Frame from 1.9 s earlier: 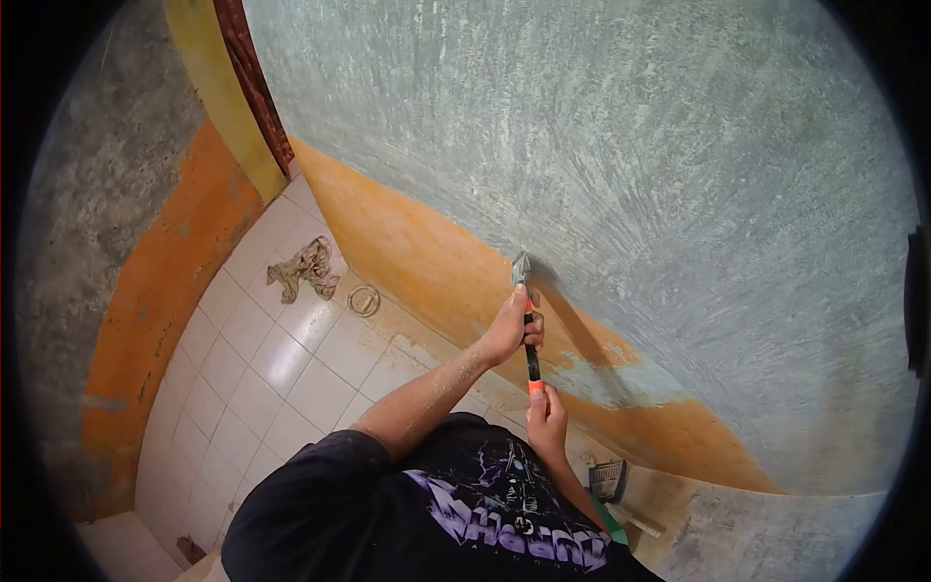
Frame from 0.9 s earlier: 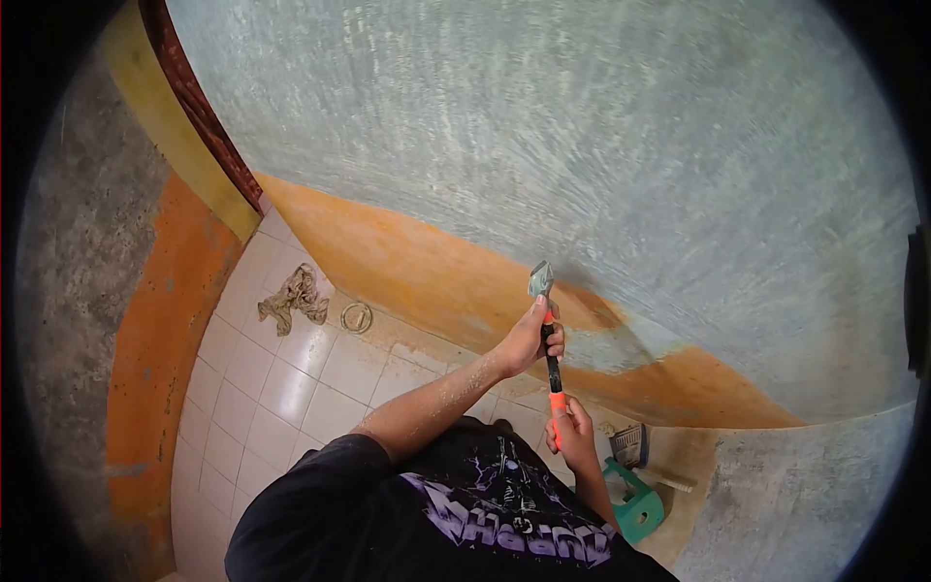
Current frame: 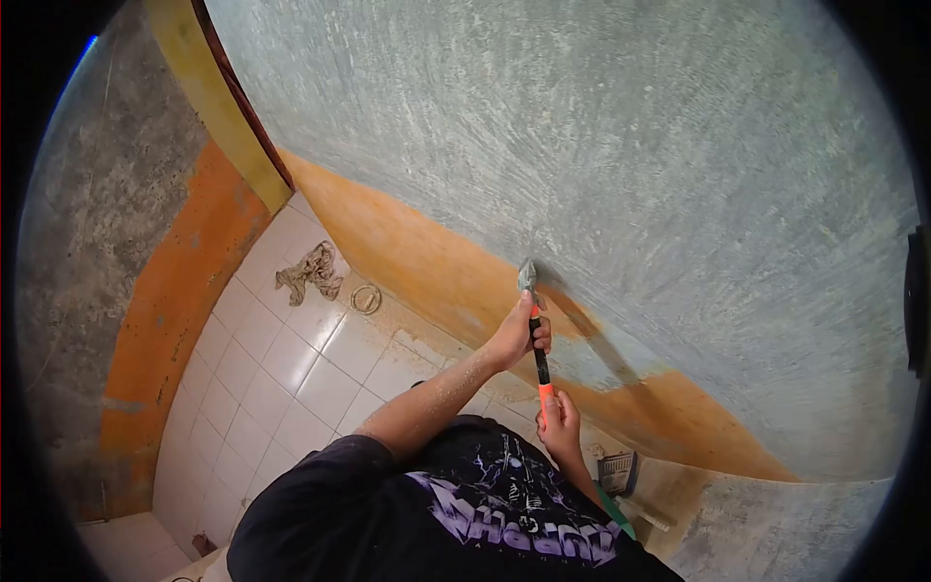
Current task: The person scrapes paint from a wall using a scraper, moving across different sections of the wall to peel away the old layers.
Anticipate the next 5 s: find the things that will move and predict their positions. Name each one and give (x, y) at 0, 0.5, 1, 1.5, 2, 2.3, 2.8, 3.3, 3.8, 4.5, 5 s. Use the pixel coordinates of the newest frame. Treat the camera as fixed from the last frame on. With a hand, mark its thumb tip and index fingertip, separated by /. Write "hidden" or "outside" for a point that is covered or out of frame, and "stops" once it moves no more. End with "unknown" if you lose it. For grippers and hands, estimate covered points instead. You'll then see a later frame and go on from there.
paint scraper with orange and black handle: (538, 346) (527, 339) (507, 324) (514, 334) (477, 307) (478, 310) (494, 329) (517, 338) (522, 341) (509, 336) (483, 313)
left hand: (526, 290)/(543, 309) (516, 284)/(536, 304) (499, 272)/(522, 292) (498, 272)/(520, 292) (462, 251)/(485, 272) (466, 251)/(490, 274) (491, 267)/(510, 292) (514, 284)/(531, 306) (511, 281)/(530, 301) (502, 277)/(521, 299) (469, 255)/(491, 275)
right hand: (547, 396)/(542, 391) (538, 393)/(533, 387) (524, 386)/(521, 379) (518, 388)/(515, 384) (488, 363)/(485, 360) (486, 366)/(483, 364) (497, 382)/(494, 379) (521, 391)/(516, 387) (524, 390)/(519, 388) (517, 387)/(513, 384) (492, 363)/(490, 364)

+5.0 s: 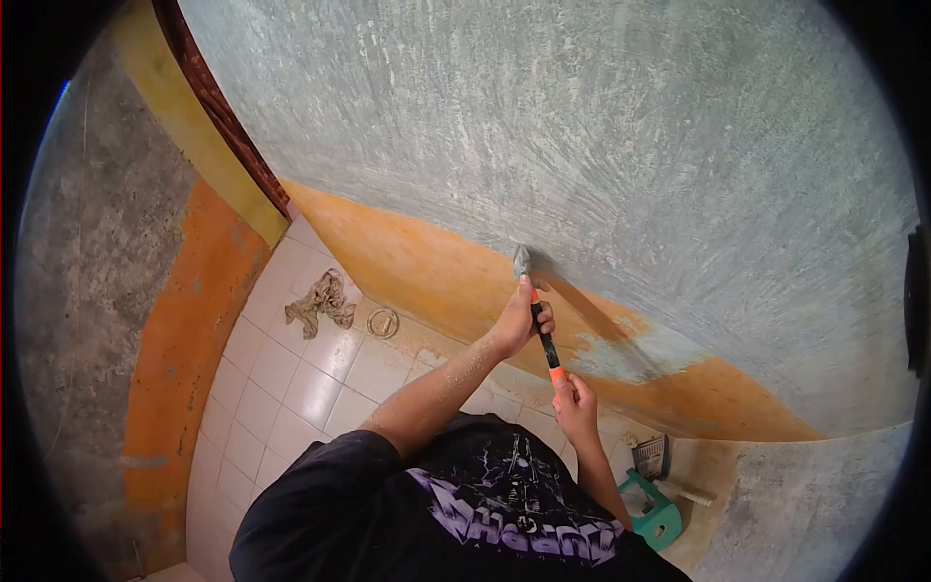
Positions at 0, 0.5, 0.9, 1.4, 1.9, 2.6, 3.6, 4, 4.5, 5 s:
paint scraper with orange and black handle: (544, 332) (505, 310) (460, 289) (484, 308) (471, 301) (461, 298) (429, 283) (452, 295) (475, 304) (470, 299)
left hand: (526, 276)/(547, 293) (479, 253)/(505, 270) (432, 238)/(459, 252) (465, 248)/(488, 269) (455, 244)/(479, 263) (438, 240)/(464, 259) (411, 227)/(436, 246) (439, 236)/(460, 258) (460, 247)/(480, 266) (453, 240)/(473, 257)
right hand: (559, 379)/(554, 380) (523, 357)/(521, 360) (482, 333)/(482, 336) (502, 357)/(498, 361) (489, 354)/(488, 356) (475, 349)/(473, 353) (443, 329)/(446, 335) (463, 346)/(467, 347) (492, 353)/(493, 355) (484, 347)/(484, 346)

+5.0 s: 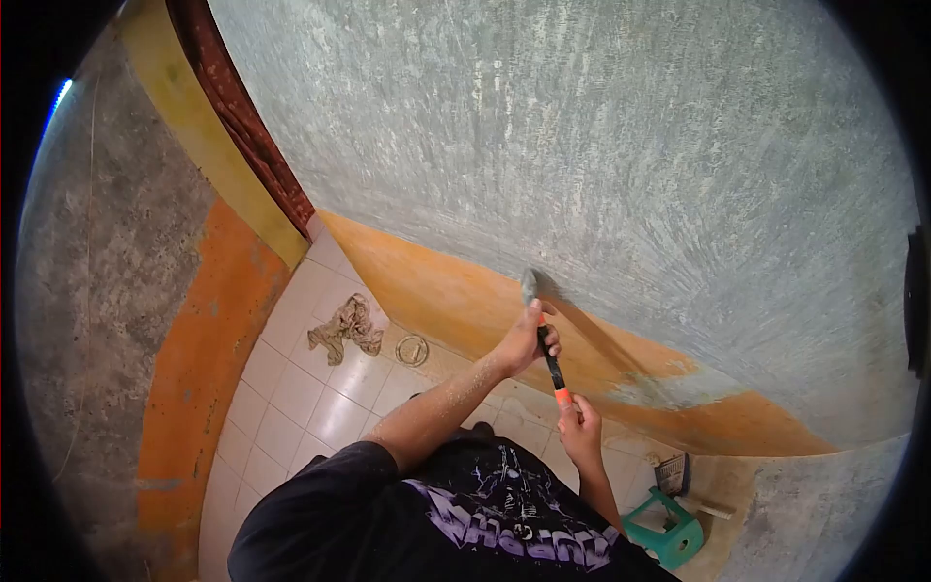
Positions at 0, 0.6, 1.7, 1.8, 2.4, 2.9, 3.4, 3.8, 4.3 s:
paint scraper with orange and black handle: (548, 354) (540, 351) (534, 346) (525, 343) (510, 336) (492, 327) (509, 337) (484, 324) (494, 331)
left hand: (535, 296)/(551, 312) (527, 296)/(545, 314) (520, 292)/(539, 308) (513, 289)/(530, 305) (496, 283)/(515, 298) (477, 273)/(497, 291) (493, 281)/(510, 298) (470, 271)/(489, 286) (481, 274)/(500, 294)
right hand: (562, 399)/(558, 396) (553, 402)/(550, 400) (548, 393)/(545, 392) (541, 391)/(540, 390) (525, 386)/(524, 387) (512, 375)/(512, 377) (524, 385)/(522, 386) (503, 371)/(502, 374) (512, 380)/(510, 381)

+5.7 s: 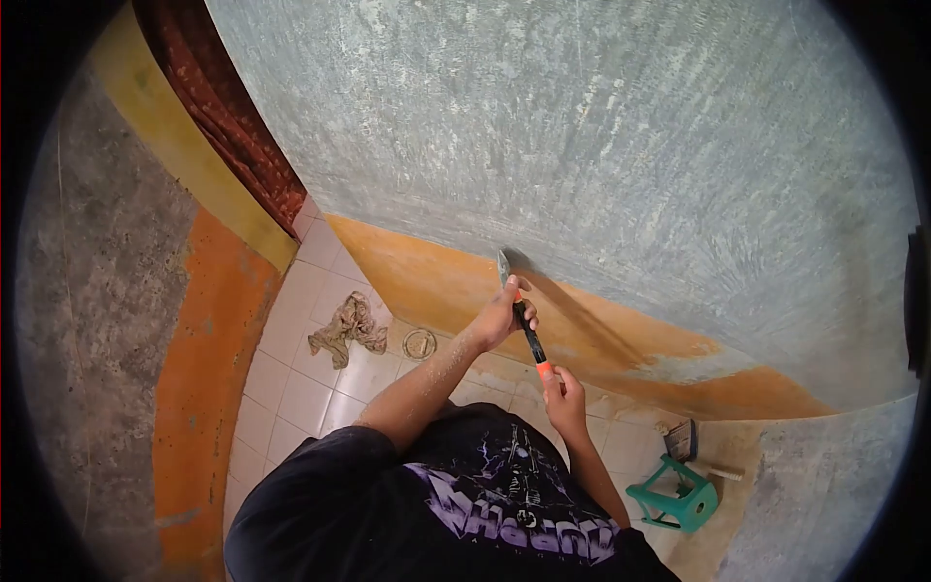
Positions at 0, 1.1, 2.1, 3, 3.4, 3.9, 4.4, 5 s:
paint scraper with orange and black handle: (528, 330) (497, 318) (452, 304) (373, 265) (393, 294) (406, 286) (388, 282) (390, 283)
left hand: (513, 276)/(529, 292) (473, 262)/(492, 278) (434, 251)/(452, 266) (350, 222)/(372, 232) (362, 246)/(385, 255) (378, 238)/(400, 247) (362, 236)/(383, 246) (366, 237)/(389, 251)
right hand: (546, 373)/(544, 375) (518, 359)/(517, 359) (472, 343)/(474, 344) (396, 300)/(404, 304) (418, 327)/(416, 335) (426, 319)/(424, 328) (406, 318)/(405, 326) (409, 321)/(408, 331)

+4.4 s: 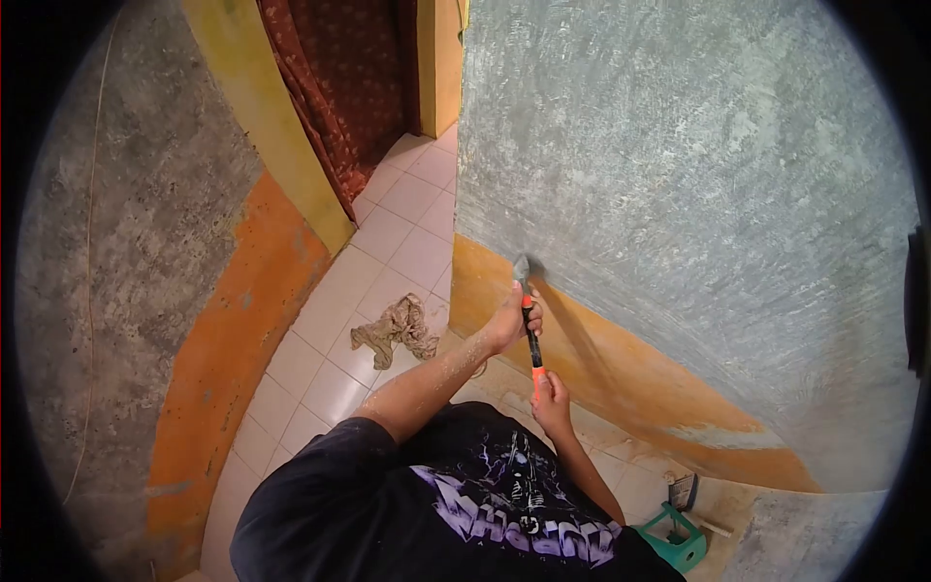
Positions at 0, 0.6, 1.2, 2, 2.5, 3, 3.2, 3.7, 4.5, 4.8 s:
paint scraper with orange and black handle: (531, 335) (535, 337) (526, 329) (498, 311) (494, 310) (476, 299) (473, 296) (458, 279) (571, 455) (617, 503)
left hand: (513, 279)/(534, 295) (517, 282)/(541, 303) (507, 274)/(534, 299) (474, 254)/(507, 279) (472, 253)/(502, 280) (454, 244)/(484, 270) (450, 244)/(482, 268) (437, 229)/(466, 251) (575, 412)/(583, 443) (628, 470)/(626, 499)
right hand: (541, 374)/(535, 380) (547, 379)/(539, 387) (540, 370)/(534, 375) (514, 353)/(510, 361) (506, 354)/(502, 359) (489, 343)/(486, 350) (491, 341)/(489, 347) (473, 324)/(472, 332) (556, 500)/(554, 503) (593, 542)/(589, 542)

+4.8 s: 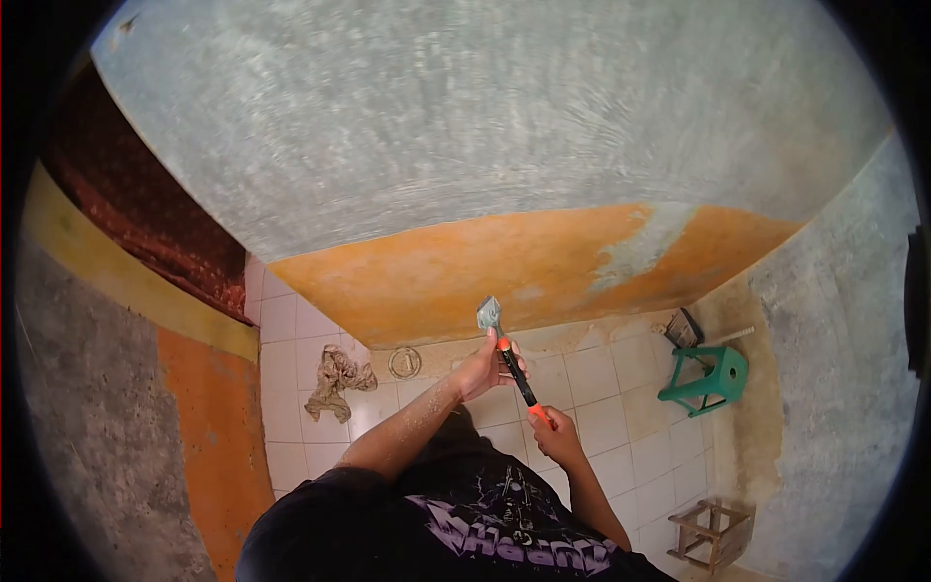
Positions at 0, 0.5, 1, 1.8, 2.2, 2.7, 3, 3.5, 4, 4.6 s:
paint scraper with orange and black handle: (514, 365) (604, 303) (674, 293) (765, 270) (780, 260) (773, 248) stops
left hand: (487, 327)/(514, 354) (586, 263)/(607, 290) (668, 259)/(681, 282) (763, 247)/(772, 261) (783, 235)/(786, 248) (777, 225)/(778, 238) stops
right hand: (531, 417)/(532, 421) (616, 354)/(611, 357) (683, 337)/(675, 337) (770, 307)/(766, 304) (778, 284)/(771, 283) (772, 270)/(762, 266) stops

